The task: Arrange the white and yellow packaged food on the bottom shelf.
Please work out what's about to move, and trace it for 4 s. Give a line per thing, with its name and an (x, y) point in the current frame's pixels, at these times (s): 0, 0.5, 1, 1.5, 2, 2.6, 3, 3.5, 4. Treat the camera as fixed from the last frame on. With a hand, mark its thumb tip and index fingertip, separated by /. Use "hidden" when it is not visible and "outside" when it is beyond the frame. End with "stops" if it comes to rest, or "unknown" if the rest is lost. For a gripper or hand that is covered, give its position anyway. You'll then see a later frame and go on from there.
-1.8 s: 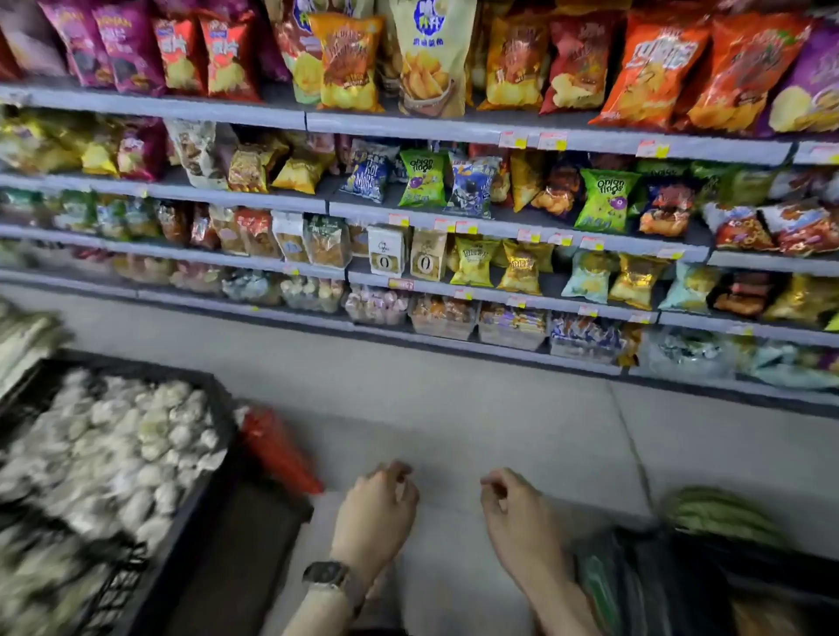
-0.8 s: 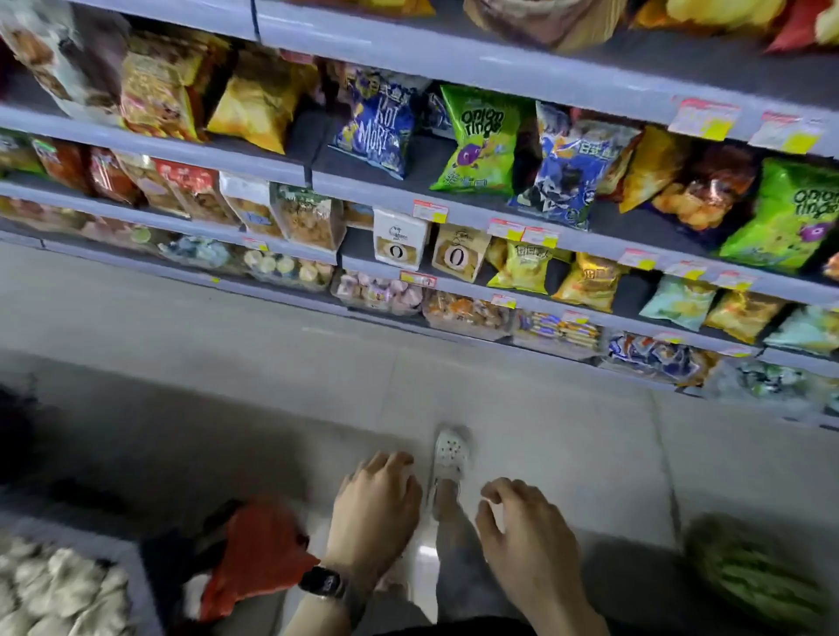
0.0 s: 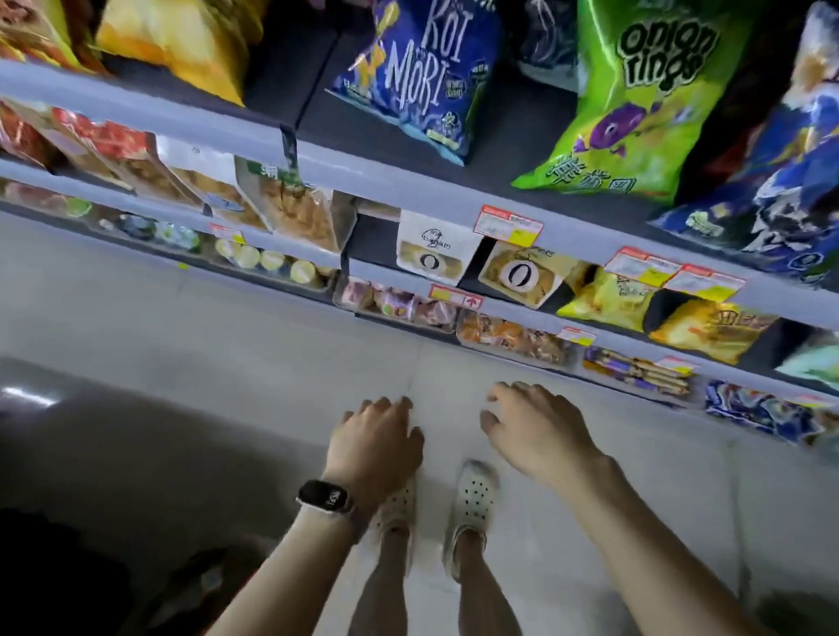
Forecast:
white rice cracker pouch: (434, 248) (434, 248) (436, 239) (360, 243) (423, 276) (534, 260) (522, 256) stops
tan rice cracker pouch: (527, 273) (527, 273) (528, 261) (468, 242) (436, 233) stops
left hand: (416, 423)/(411, 403) (409, 269)/(394, 243) (408, 237)/(405, 246) (338, 256)/(334, 268) (398, 276)/(380, 296) (505, 251)/(501, 260) (491, 255)/(490, 257) (481, 294)/(485, 287) (566, 346)/(560, 322)
right hand: (485, 407)/(489, 398) (512, 302)/(535, 298) (540, 279)/(550, 285) (487, 276)/(494, 277) (496, 286)/(501, 284) (526, 308)/(546, 285) (519, 307)/(541, 281) (552, 328)/(555, 303) (646, 363)/(646, 346)

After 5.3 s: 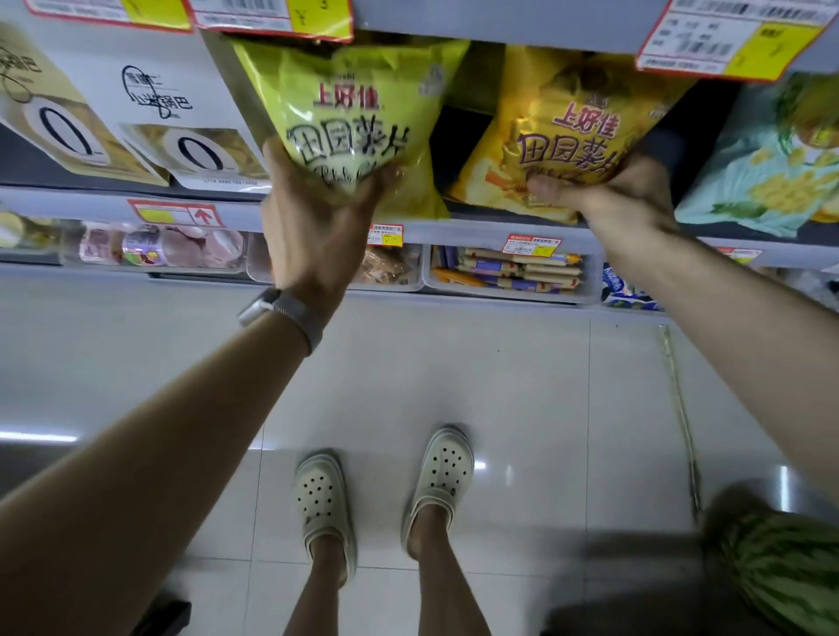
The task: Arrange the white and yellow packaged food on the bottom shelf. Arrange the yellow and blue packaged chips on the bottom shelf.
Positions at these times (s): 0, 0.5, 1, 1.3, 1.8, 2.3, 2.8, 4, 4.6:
lime-yellow potato chip bag: (354, 125) (249, 217) (387, 210) (534, 143) (525, 136) (516, 170) stops
golden-yellow potato chip bag: (566, 134) (359, 106) (354, 133) stops
left hand: (396, 165)/(314, 144) (272, 250)/(199, 217) (391, 253)/(321, 196) (561, 180)/(476, 154) (547, 181)/(491, 147) (505, 231)/(466, 145) (517, 463)/(507, 367) unknown
right hand: (525, 184)/(558, 168) (338, 175)/(385, 136) (459, 234)/(465, 211) (546, 257)/(565, 206) (536, 205)/(560, 173) (548, 214)/(595, 176) (594, 416)/(638, 353) unknown

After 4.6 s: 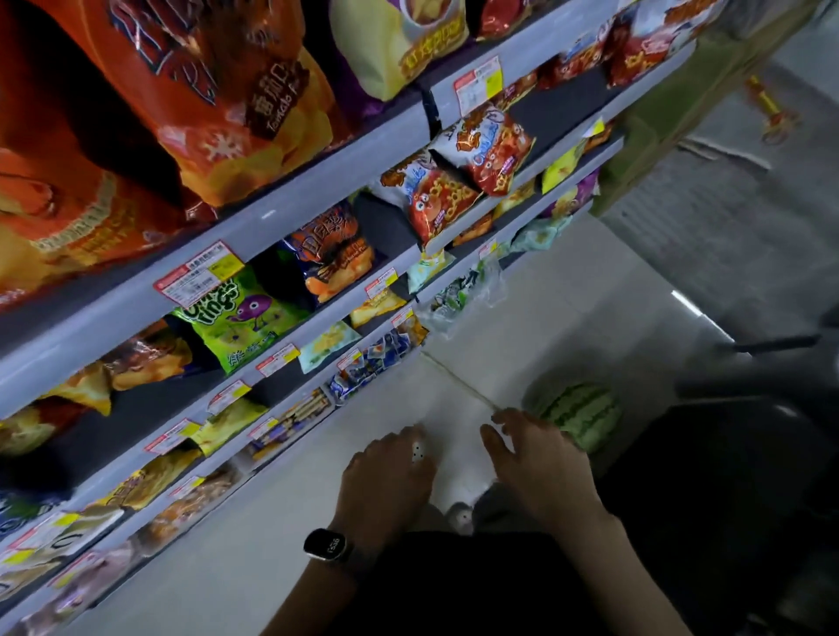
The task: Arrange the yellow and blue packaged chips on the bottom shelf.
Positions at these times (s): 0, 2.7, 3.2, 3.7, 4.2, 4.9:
golden-yellow potato chip bag: (376, 307) (368, 350) (412, 276) (409, 260) stops
light-blue snack bag: (429, 269) (362, 288) (360, 303) stops
left hand: (430, 448)/(428, 427) (397, 354)/(360, 362) (442, 287)/(402, 295) (439, 273)/(401, 264) (427, 292)/(399, 278) (486, 236)/(458, 229)
right hand: (483, 426)/(491, 416) (367, 309)/(376, 282) (446, 302)/(444, 281) (431, 268)/(425, 248) (439, 273)/(435, 252) (520, 219)/(523, 201)

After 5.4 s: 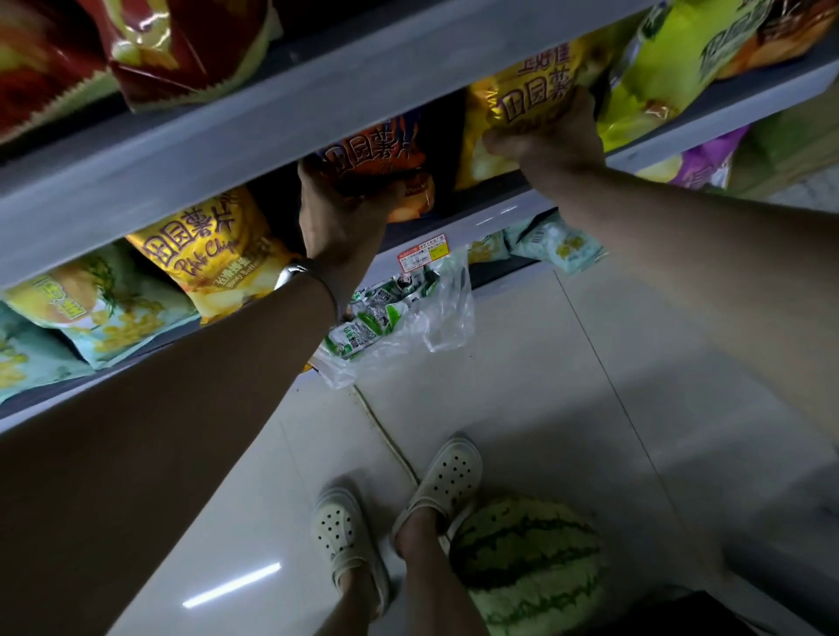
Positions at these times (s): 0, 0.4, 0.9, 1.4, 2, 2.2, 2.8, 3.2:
navy and orange potato chip bag: (367, 207) (355, 231) (338, 263) (295, 295) (457, 213) (508, 154) (507, 120) (512, 130)
golden-yellow potato chip bag: (522, 105) (515, 110) (443, 142) (354, 171) (346, 197) stops
right hand: (478, 132)/(549, 99) (474, 138)/(520, 122) (401, 176)/(466, 130) (348, 207)/(388, 164) (525, 209)/(520, 232) (577, 197)/(572, 201) (532, 180)/(567, 134) (517, 196)/(567, 138)

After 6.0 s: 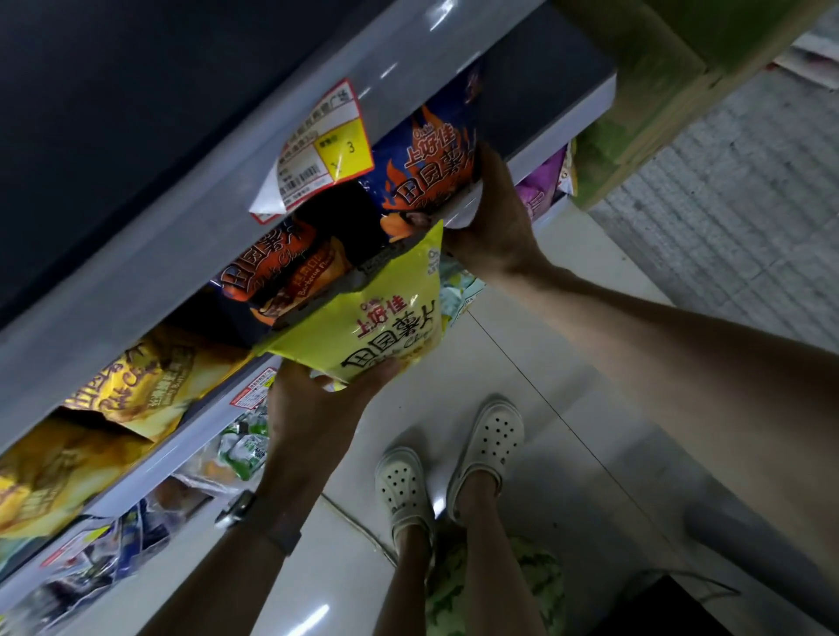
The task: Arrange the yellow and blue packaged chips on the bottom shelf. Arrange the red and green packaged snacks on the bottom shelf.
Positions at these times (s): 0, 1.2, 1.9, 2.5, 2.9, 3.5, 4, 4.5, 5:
lime-yellow potato chip bag: (374, 319) hidden (520, 47) (541, 96) stops
navy and orange potato chip bag: (426, 160) (417, 191) stops

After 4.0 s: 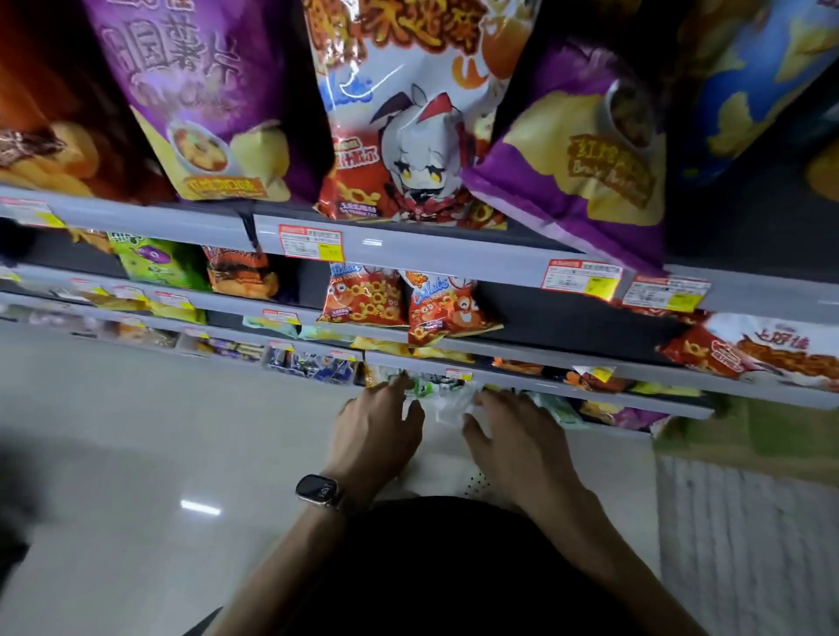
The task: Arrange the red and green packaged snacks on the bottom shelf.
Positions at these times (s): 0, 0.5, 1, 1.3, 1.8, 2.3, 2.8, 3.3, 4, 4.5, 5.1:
red and white snack bag: (363, 294) (363, 294) (364, 282) (366, 283) (376, 284) (468, 297) (531, 305) (540, 305) stops
red and white snack bag: (446, 306) (446, 306) (440, 294) (449, 300) (467, 306) (601, 326) (650, 324) (647, 321) (648, 328) stops
left hand: (416, 398)/(415, 379) (349, 333)/(338, 305) (356, 283)/(344, 282) (359, 281)/(347, 287) (363, 294)/(349, 294) (453, 314)/(440, 304) (521, 327)/(505, 308) (530, 328)/(515, 308) (509, 361)/(497, 329) (364, 407)/(368, 393) (183, 374)/(193, 357)
right hand: (465, 411)/(471, 392) (417, 333)/(453, 296) (414, 304)/(476, 294) (424, 319)/(474, 313) (437, 328)/(476, 332) (558, 343)/(607, 356) (619, 335)/(669, 339) (623, 343)/(673, 343) (630, 364)/(674, 365) (427, 395)/(458, 379) (211, 381)/(243, 367)

